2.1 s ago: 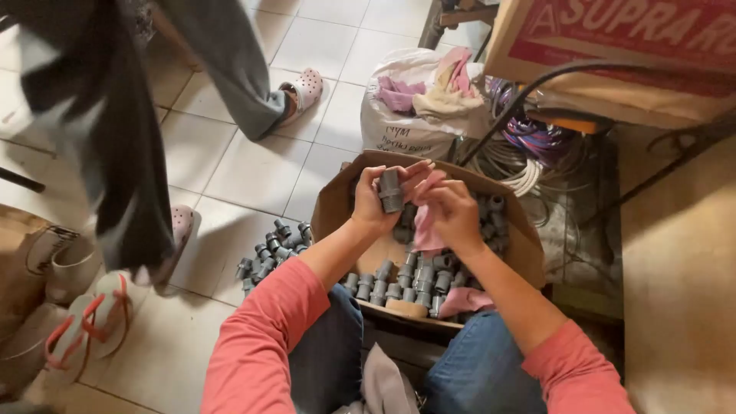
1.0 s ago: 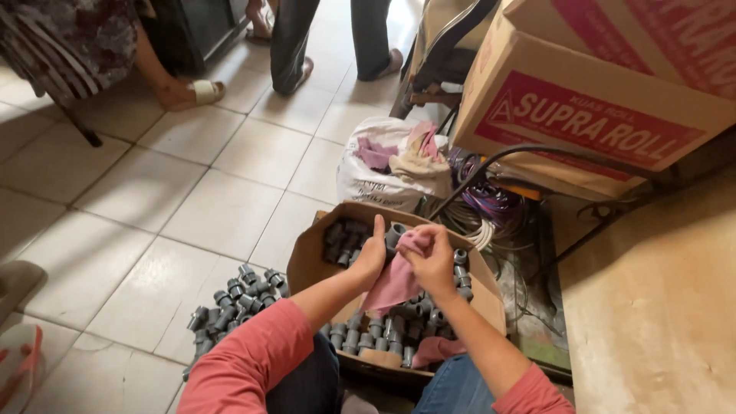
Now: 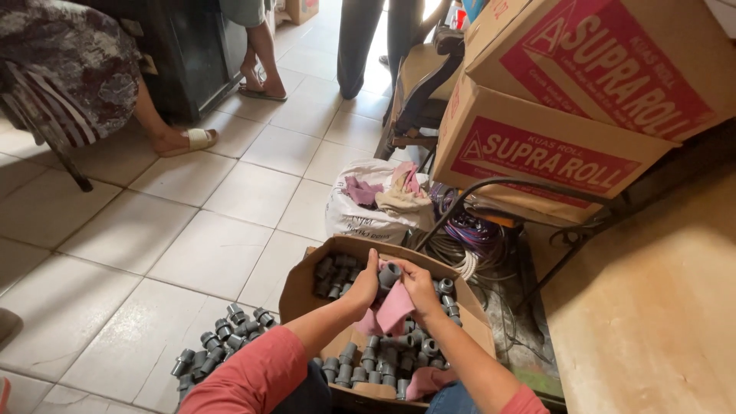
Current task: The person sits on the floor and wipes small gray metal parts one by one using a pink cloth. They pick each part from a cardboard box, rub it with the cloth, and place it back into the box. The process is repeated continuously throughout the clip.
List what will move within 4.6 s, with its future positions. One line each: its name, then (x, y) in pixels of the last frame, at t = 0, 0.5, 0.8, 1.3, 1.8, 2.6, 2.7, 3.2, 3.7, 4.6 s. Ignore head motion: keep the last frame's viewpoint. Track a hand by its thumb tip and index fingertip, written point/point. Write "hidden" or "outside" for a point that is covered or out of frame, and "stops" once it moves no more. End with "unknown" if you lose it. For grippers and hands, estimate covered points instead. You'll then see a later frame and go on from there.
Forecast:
gray pipe fitting: (390, 275) (390, 273) (389, 272) (387, 269) (381, 261) (372, 269) (373, 269) (376, 263) (377, 270) (381, 262)
small pink cloth: (396, 305) (400, 304) (390, 311) (404, 288) (375, 280) (392, 277) (399, 271) (375, 285) (403, 270) (380, 276)
oval pink cloth: (370, 323) (368, 320) (372, 319) (378, 318) (372, 306) (379, 327) stops
left hand: (373, 247)/(388, 278) (374, 248)/(387, 275) (382, 254)/(381, 284) (381, 247)/(395, 281) (379, 254)/(376, 266) (363, 243)/(378, 257) (367, 238)/(381, 257) (372, 249)/(381, 251) (373, 245)/(389, 251) (376, 246)/(384, 263)
right hand: (392, 265)/(380, 263) (402, 262)/(398, 255) (388, 278)/(377, 272) (414, 256)/(406, 252) (382, 282)/(370, 277) (400, 262)/(386, 258) (404, 259)/(394, 257) (382, 276)/(370, 277) (411, 251)/(402, 247) (389, 277)/(376, 274)

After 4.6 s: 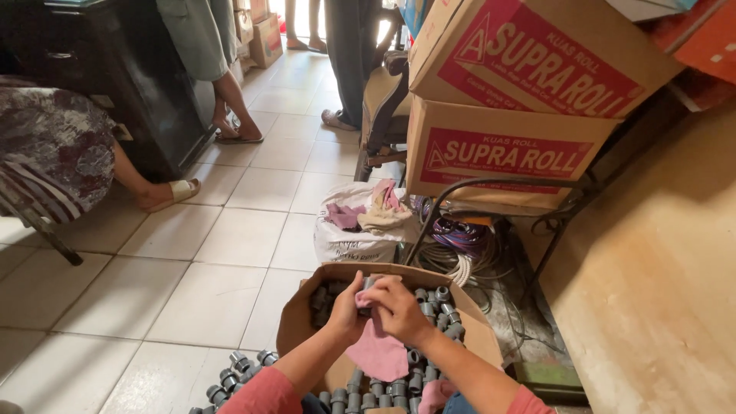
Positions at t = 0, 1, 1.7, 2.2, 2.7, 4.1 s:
gray pipe fitting: (368, 286) (364, 293) (364, 310) (359, 297) (363, 298) (365, 300)
small pink cloth: (367, 301) (361, 315) (370, 312) (389, 300) (373, 296) (388, 297)
left hand: (360, 271)/(371, 286) (355, 271)/(375, 276) (361, 273)/(381, 281) (343, 268)/(371, 277) (344, 271)/(372, 278) (353, 269)/(379, 280)
right hand: (375, 301)/(361, 300) (369, 311)/(358, 312) (375, 296)/(363, 299) (394, 278)/(384, 273) (379, 292)/(369, 290) (397, 276)/(388, 275)

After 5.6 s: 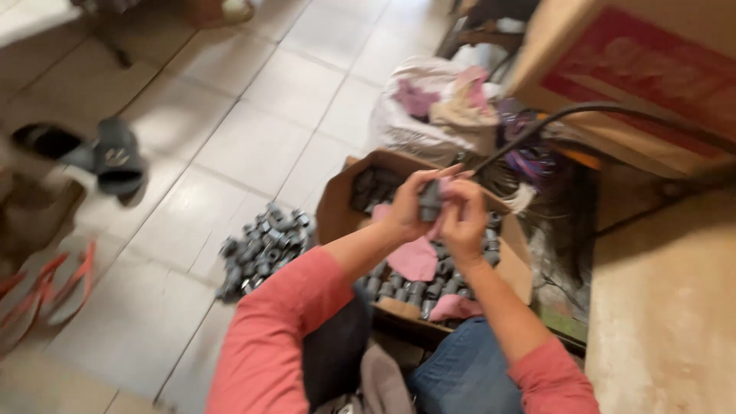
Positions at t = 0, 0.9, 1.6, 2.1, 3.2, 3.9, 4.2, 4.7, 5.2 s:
greenish-gray pipe fitting: hidden (464, 253) (464, 253) (469, 253) hidden hidden (427, 198) (422, 197) (418, 191)
small pink cloth: (444, 207) (473, 229) (500, 225) (548, 227) (421, 184) (419, 180) (446, 178) (448, 195) (424, 193)
left hand: (435, 168)/(458, 164) (252, 263)/(254, 268) (311, 190)/(309, 183) (461, 261)/(475, 248) (415, 160)/(423, 167) (421, 171)/(431, 186) (404, 168)/(428, 186) (419, 162)/(422, 179) (418, 163)/(428, 180)
right hand: (455, 195)/(446, 190) (483, 210)/(478, 205) (510, 206)/(526, 204) (547, 230)/(569, 213) (423, 204)/(409, 192) (427, 202)/(411, 194) (451, 196)/(433, 187) (437, 201)/(435, 184) (438, 206)/(417, 198)

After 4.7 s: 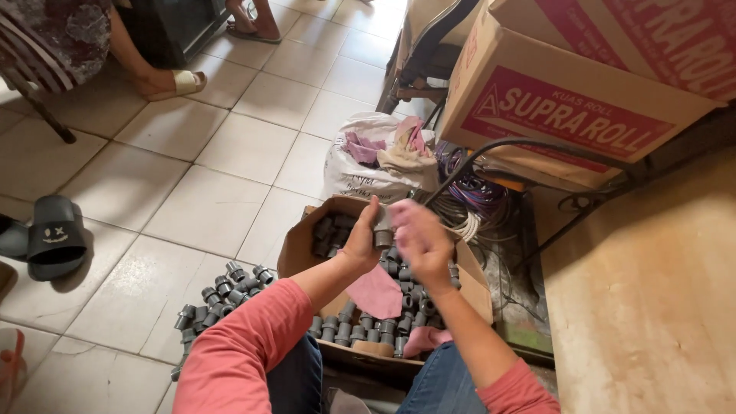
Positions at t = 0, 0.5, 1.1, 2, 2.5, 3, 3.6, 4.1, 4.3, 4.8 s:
greenish-gray pipe fitting: (383, 229) (379, 224) (373, 218) (383, 215) (395, 227) (408, 240) (397, 246) (404, 238) (396, 232) (386, 238)
small pink cloth: (404, 221) (383, 223) (386, 221) (409, 233) (404, 232) (413, 216) (416, 226) (428, 230) (422, 220) (401, 226)
left hand: (375, 197)/(381, 213) (375, 199)/(386, 213) (363, 196)/(372, 201) (379, 194)/(384, 201) (378, 207)/(397, 208) (418, 241)/(418, 235) (398, 222)/(407, 247) (401, 227)/(406, 240) (391, 219)/(401, 228) (389, 219)/(394, 240)
right hand: (395, 228)/(391, 212) (397, 232)/(378, 228) (405, 229)/(385, 226) (419, 224)/(417, 207) (390, 233)/(397, 236) (424, 208)/(422, 219) (400, 210)/(407, 218) (446, 198)/(435, 203) (414, 212)/(418, 197) (405, 213)/(398, 194)

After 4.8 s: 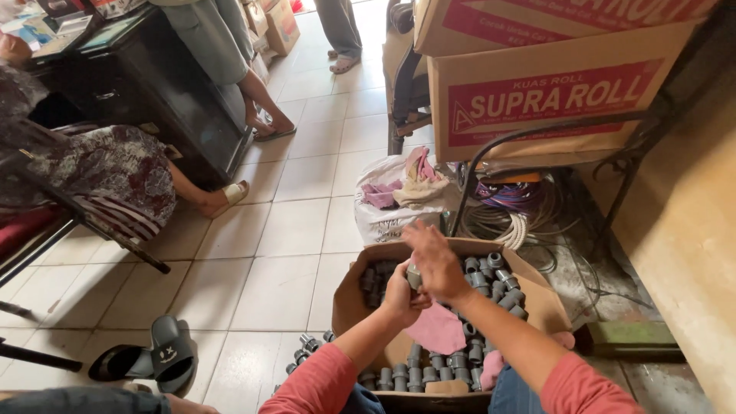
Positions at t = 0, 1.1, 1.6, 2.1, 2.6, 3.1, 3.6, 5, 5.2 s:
greenish-gray pipe fitting: (414, 277) (422, 281) (393, 272) (380, 263) (388, 267) (396, 271) (401, 273) (407, 286) (407, 284)
small pink cloth: (413, 266) (461, 246) (440, 286) hidden hidden hidden hidden hidden hidden
oval pink cloth: (437, 328) (437, 328) (437, 328) (425, 317) (402, 276) (411, 264) (432, 257) (420, 278) (424, 279)
left hand: (412, 258)/(423, 276) (415, 259)/(432, 282) (381, 252)/(397, 265) (365, 247)/(383, 255) (390, 249)/(406, 258) (386, 250)/(403, 264) (379, 256)/(409, 263) (392, 253)/(413, 273) (406, 256)/(418, 265)
right hand: (413, 252)/(400, 237) (469, 213)/(475, 208) (442, 280)/(437, 279) (437, 325)/(438, 321) (393, 270)/(397, 268) (402, 249)/(411, 253) (427, 244)/(435, 251) (400, 265)/(416, 262) (409, 256)/(422, 256)

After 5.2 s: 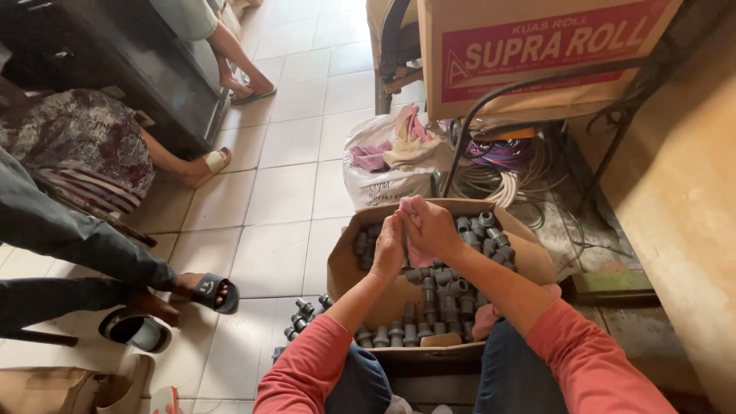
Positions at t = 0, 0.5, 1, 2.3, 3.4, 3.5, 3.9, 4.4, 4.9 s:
greenish-gray pipe fitting: (396, 241) (396, 238) (396, 234) (391, 238) (394, 234) (399, 233) (402, 233) (408, 233) (408, 231)
oval pink cloth: (414, 236) (404, 248) (410, 229) (406, 242) (414, 236) (420, 226) (420, 221) (427, 227) (430, 217)
left hand: (394, 213)/(407, 222) (379, 206)/(398, 210) (389, 198)/(407, 205) (385, 202)/(402, 213) (385, 203)/(404, 217) (384, 204)/(403, 218) (387, 204)/(407, 218) (395, 205)/(412, 215) (399, 203)/(410, 210)
right hand: (398, 214)/(411, 213) (391, 230)/(391, 224) (405, 217)/(402, 210) (400, 225)/(398, 220) (413, 218)/(410, 212) (414, 211)/(417, 210) (417, 204)/(419, 206) (419, 208)/(423, 206) (426, 197)/(429, 199)

